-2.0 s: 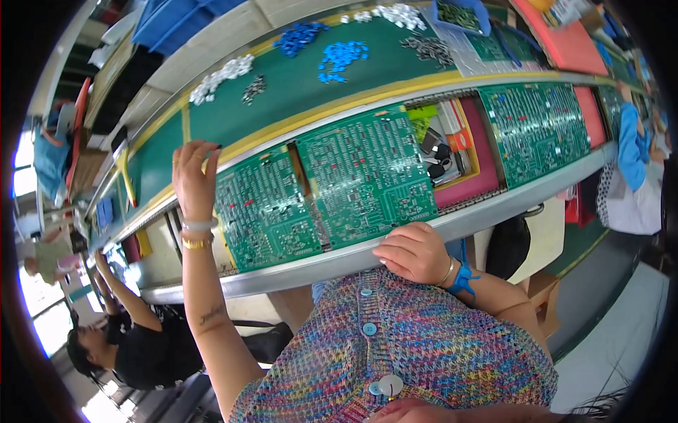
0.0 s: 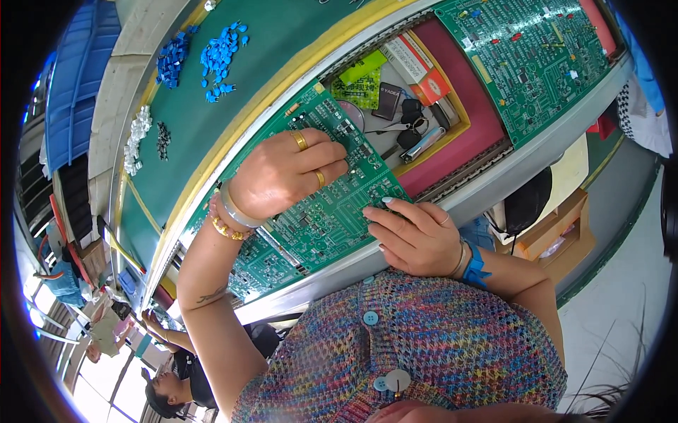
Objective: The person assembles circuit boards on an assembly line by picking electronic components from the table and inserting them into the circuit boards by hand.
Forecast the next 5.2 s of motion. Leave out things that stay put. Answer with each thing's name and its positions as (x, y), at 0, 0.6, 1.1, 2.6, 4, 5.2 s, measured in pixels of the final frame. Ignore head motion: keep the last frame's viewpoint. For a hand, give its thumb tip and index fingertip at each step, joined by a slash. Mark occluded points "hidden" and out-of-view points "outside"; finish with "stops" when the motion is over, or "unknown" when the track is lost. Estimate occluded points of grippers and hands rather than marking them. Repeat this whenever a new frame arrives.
left hand: (319, 182)/(341, 164) (313, 182)/(342, 161) (298, 173)/(322, 156) (249, 241)/(255, 231) (252, 239)/(256, 231) (248, 252)/(248, 244)
right hand: (388, 243)/(380, 229) (390, 232)/(377, 219) (390, 224)/(375, 214) (343, 291)/(319, 269) (340, 290)/(321, 271) (341, 287)/(324, 279)

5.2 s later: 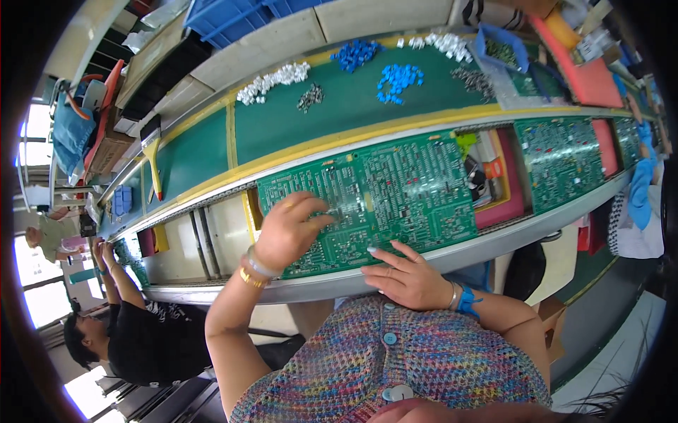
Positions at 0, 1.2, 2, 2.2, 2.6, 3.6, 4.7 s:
light blue disc capacitor: hidden (384, 95) (360, 234) (362, 236) (366, 238) (367, 229) (370, 230)
black cylindrical capacitor: hidden hidden hidden hidden hidden (479, 90) (468, 160)
left hand: (315, 229)/(326, 220) (378, 102)/(376, 99) (356, 239)/(357, 233) (358, 244)/(359, 235) (362, 247)/(363, 237) (365, 230)/(363, 227) (367, 233)/(367, 229)
right hand: (384, 293)/(375, 279) (485, 204)/(485, 197) (475, 207)/(474, 204) (477, 209)/(475, 205) (474, 215)/(473, 211) (482, 96)/(483, 91) (472, 164)/(474, 158)

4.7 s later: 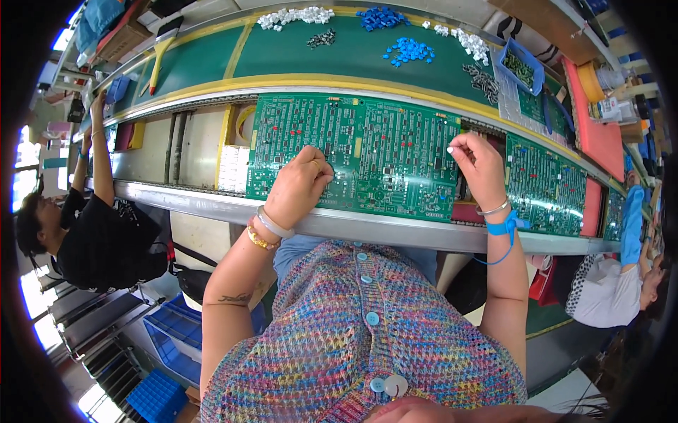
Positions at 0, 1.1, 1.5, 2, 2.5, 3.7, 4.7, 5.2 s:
small white connector: hidden hidden hidden hidden hidden hidden (462, 48) (466, 184)
black cylindrical capacitor: (450, 146) (438, 162) hidden hidden hidden hidden hidden hidden
black cylindrical capacitor: hidden hidden (476, 85) (386, 140) (327, 198) (337, 197) hidden hidden
left hand: (328, 179)/(330, 175) (383, 127)/(392, 116) (472, 89)/(471, 84) (378, 149)/(383, 141) (320, 203)/(323, 195) (331, 202)/(339, 195) (423, 39)/(424, 32) (421, 40)/(418, 35)
right hand: (453, 151)/(457, 147) (446, 167)/(446, 159) (459, 221)/(462, 213) (457, 216)/(458, 209) (457, 219)/(456, 210) (412, 242)/(412, 233) (464, 58)/(465, 54) (472, 184)/(472, 174)

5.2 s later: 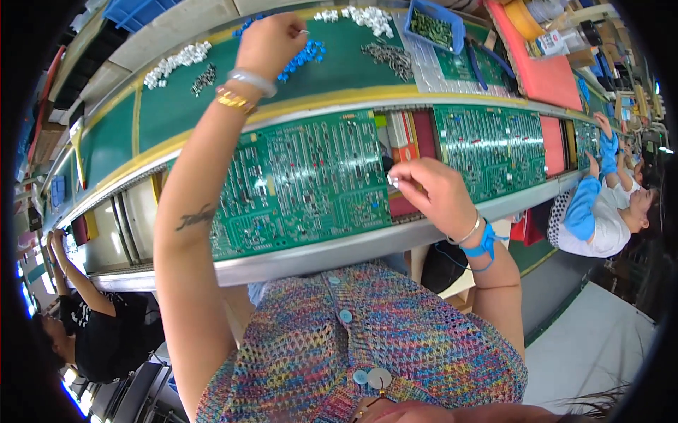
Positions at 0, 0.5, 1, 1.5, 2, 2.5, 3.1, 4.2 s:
small white connector: (304, 33) (267, 220) (257, 246) (263, 239) (273, 233) (277, 229) stops
small white connector: (395, 182) (392, 201) (390, 207) (388, 202) (388, 202) hidden hidden hidden
left hand: (306, 37)/(302, 32) (266, 215)/(269, 205) (264, 241)/(261, 229) (260, 236)/(260, 226) (265, 232)/(272, 220) (176, 235)/(171, 226) (183, 160)/(180, 158) (230, 147)/(226, 141)
right hand: (402, 182)/(398, 172) (399, 206)/(397, 199) (395, 210)/(387, 202) (342, 264)/(333, 259) (341, 261)/(333, 256) (348, 197)/(345, 190) (252, 83)/(250, 77) (241, 78)/(240, 76)

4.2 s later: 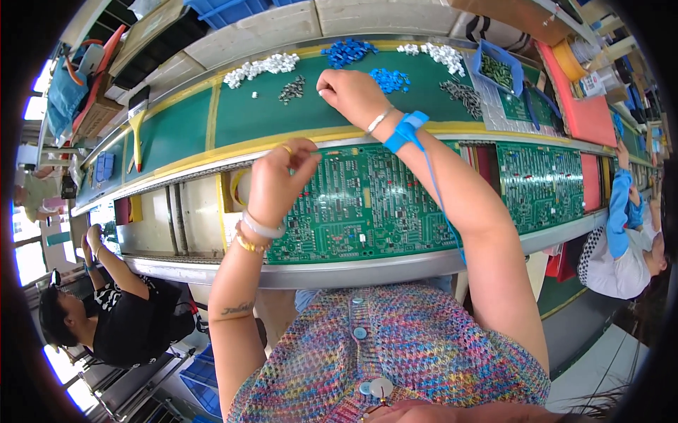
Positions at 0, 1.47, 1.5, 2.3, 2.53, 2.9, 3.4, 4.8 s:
white plastic connector: (254, 95) (254, 95) (254, 95) (254, 95) (254, 95) (252, 100) (256, 174) hidden
small dark blue component: hidden hidden hidden (335, 63) (345, 72) (375, 130) (391, 157) hidden
left hand: (317, 157)/(313, 150) (359, 181)/(362, 173) (359, 180)/(362, 173) (352, 178)/(350, 161) (272, 125)/(269, 114) (254, 102)/(253, 96) (253, 177)/(260, 166) (267, 192)/(264, 184)
right hand: (327, 93)/(326, 92) (381, 166)/(381, 164) (382, 165)/(381, 163) (346, 75)/(340, 68) (347, 79)/(348, 76) (381, 133)/(379, 127) (399, 158)/(398, 155) (303, 120)/(304, 116)

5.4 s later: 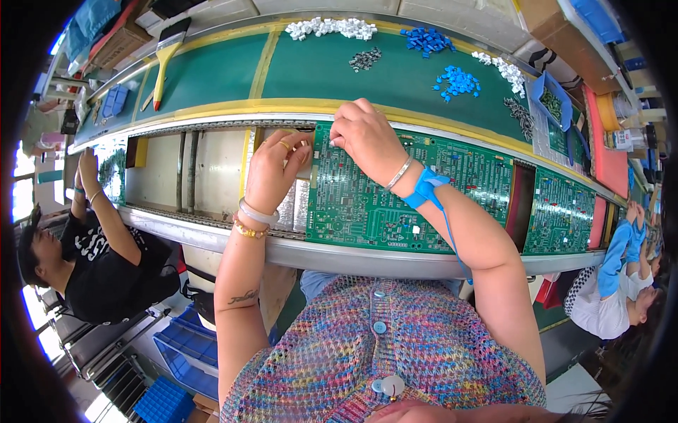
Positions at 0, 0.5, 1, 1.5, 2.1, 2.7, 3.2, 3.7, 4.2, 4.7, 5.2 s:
small dark blue component: hidden hidden hidden (408, 48) (349, 135) (339, 141) hidden hidden hidden hidden hidden
bunch of green capacitors: hidden hidden hidden hidden hidden hidden hidden (536, 91) (523, 81) (518, 123) (455, 238)
left hand: (309, 150)/(309, 140) (313, 150)/(313, 142) (318, 153)/(317, 144) (307, 147)/(306, 137) (304, 143)/(304, 126) (305, 150)/(310, 146) (318, 157)/(324, 148) (292, 215)/(296, 205) (326, 210)/(334, 202) (467, 184)/(487, 189) (454, 219)/(473, 219)
right hand: (336, 144)/(340, 141) (336, 141)/(340, 138) (367, 113)/(367, 101) (412, 59)/(411, 53) (357, 137)/(354, 131) (386, 136)/(386, 128) (415, 277)/(418, 270) (536, 94)/(544, 90) (520, 82)/(530, 88) (520, 130)/(520, 134) (458, 251)/(466, 239)

